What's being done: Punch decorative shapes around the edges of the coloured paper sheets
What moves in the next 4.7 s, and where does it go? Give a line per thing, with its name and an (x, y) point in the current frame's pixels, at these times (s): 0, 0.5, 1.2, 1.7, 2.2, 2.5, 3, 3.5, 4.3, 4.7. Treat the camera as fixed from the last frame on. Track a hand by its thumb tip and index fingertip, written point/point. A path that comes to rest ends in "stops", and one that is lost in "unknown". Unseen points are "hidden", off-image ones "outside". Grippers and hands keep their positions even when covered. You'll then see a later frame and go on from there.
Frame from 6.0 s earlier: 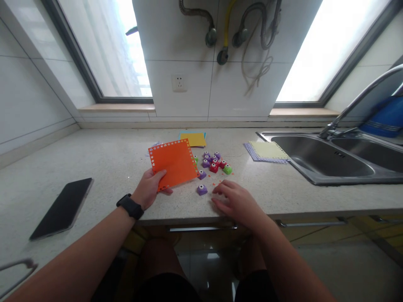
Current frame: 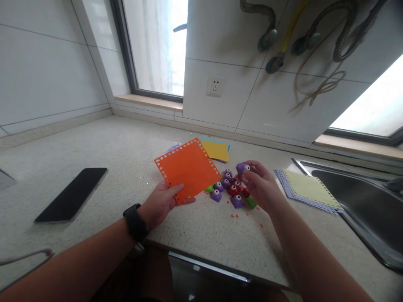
orange paper sheet: (188, 170) (189, 168) (181, 168) (183, 169) (183, 170) (182, 171) (184, 171) (189, 178) stops
purple craft punch: (243, 169) (233, 176) (230, 191) (228, 193) (232, 191) (232, 192) (226, 192) (228, 187) (214, 199) (209, 203)
left hand: (186, 184)/(187, 173) (188, 182)/(189, 171) (186, 185)/(183, 173) (190, 184)/(186, 174) (191, 186)/(186, 175) (189, 186)/(185, 175) (191, 188)/(188, 176) (193, 194)/(191, 186) (195, 201)/(190, 207) (195, 199)/(192, 204)
right hand: (243, 170)/(245, 165) (234, 177)/(235, 171) (226, 201)/(232, 185) (222, 205)/(229, 187) (224, 201)/(233, 185) (223, 203)/(232, 186) (222, 200)/(225, 188) (227, 186)/(223, 190) (212, 197)/(210, 204) (207, 199)/(205, 207)

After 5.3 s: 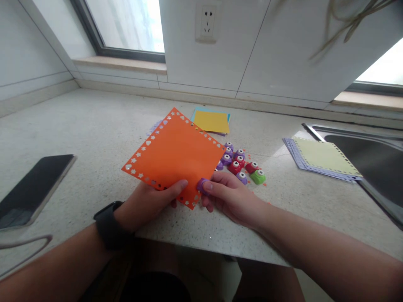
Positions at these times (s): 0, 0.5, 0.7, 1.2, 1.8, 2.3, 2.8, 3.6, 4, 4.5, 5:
orange paper sheet: (176, 157) (175, 157) (175, 155) (175, 154) (174, 155) (173, 153) (177, 152) (186, 158) (180, 151) (175, 148) (177, 149)
purple craft punch: (203, 185) (203, 186) (203, 186) (204, 187) (208, 190) (212, 183) (248, 149) (252, 148) (250, 153) stops
left hand: (186, 182)/(183, 188) (186, 181)/(183, 188) (188, 181)/(185, 186) (187, 182)/(185, 187) (191, 188)/(188, 183) (187, 184)/(182, 196) (185, 182)/(176, 199) (186, 180)/(188, 192) (182, 174)/(183, 179) (179, 171)/(180, 171) (180, 171)/(180, 174)
right hand: (201, 184)/(201, 191) (200, 185)/(200, 192) (200, 185)/(199, 192) (199, 184)/(201, 191) (201, 192)/(202, 191) (207, 181)/(211, 186) (249, 145)/(240, 145) (250, 143)/(251, 147) (247, 148)/(250, 157) (252, 145)/(250, 152) (251, 147)/(248, 150)

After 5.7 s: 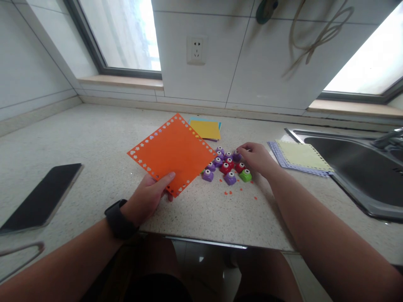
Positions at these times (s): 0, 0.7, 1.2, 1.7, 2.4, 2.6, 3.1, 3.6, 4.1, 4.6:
orange paper sheet: (173, 154) (175, 155) (175, 155) (174, 155) (172, 151) (169, 149) (170, 149) (168, 150) (168, 150) (195, 163)
green craft punch: (201, 170) (201, 170) (201, 170) (201, 170) (201, 170) (201, 170) (201, 170) (201, 172) (210, 166) (235, 159)
left hand: (178, 173)/(177, 174) (179, 174)/(179, 172) (179, 174)/(179, 174) (178, 173)/(179, 174) (175, 171)/(176, 174) (172, 170)/(174, 175) (174, 170)/(174, 173) (175, 169)/(174, 172) (177, 169)/(178, 172) (156, 159)/(179, 165)
right hand: (239, 150)/(238, 153) (238, 149)/(236, 150) (237, 148)/(235, 151) (236, 149)/(233, 150) (226, 159)/(223, 156) (215, 177)/(207, 170) (210, 171)/(208, 167) (203, 176)/(202, 170) (205, 177)/(199, 157) (225, 170)/(217, 159)

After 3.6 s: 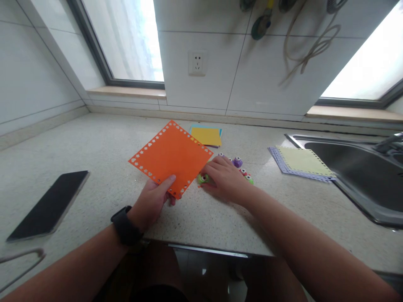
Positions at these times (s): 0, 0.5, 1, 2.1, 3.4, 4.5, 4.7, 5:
orange paper sheet: (171, 158) (171, 157) (197, 170) (192, 186) (191, 190) (188, 184) stops
green craft punch: (203, 179) (211, 174) (234, 167) (246, 149) (242, 160) (226, 176) (224, 177) (223, 179)
left hand: (178, 175)/(177, 179) (179, 176)/(180, 178) (160, 167)/(182, 172) (185, 186)/(189, 181) (184, 188)/(187, 185) (181, 181)/(183, 176) (180, 179)/(182, 174) (178, 178)/(181, 174)
right hand: (205, 182)/(204, 176) (206, 183)/(200, 164) (226, 177)/(218, 166) (239, 160)/(244, 145) (231, 176)/(235, 157) (219, 180)/(215, 176) stops

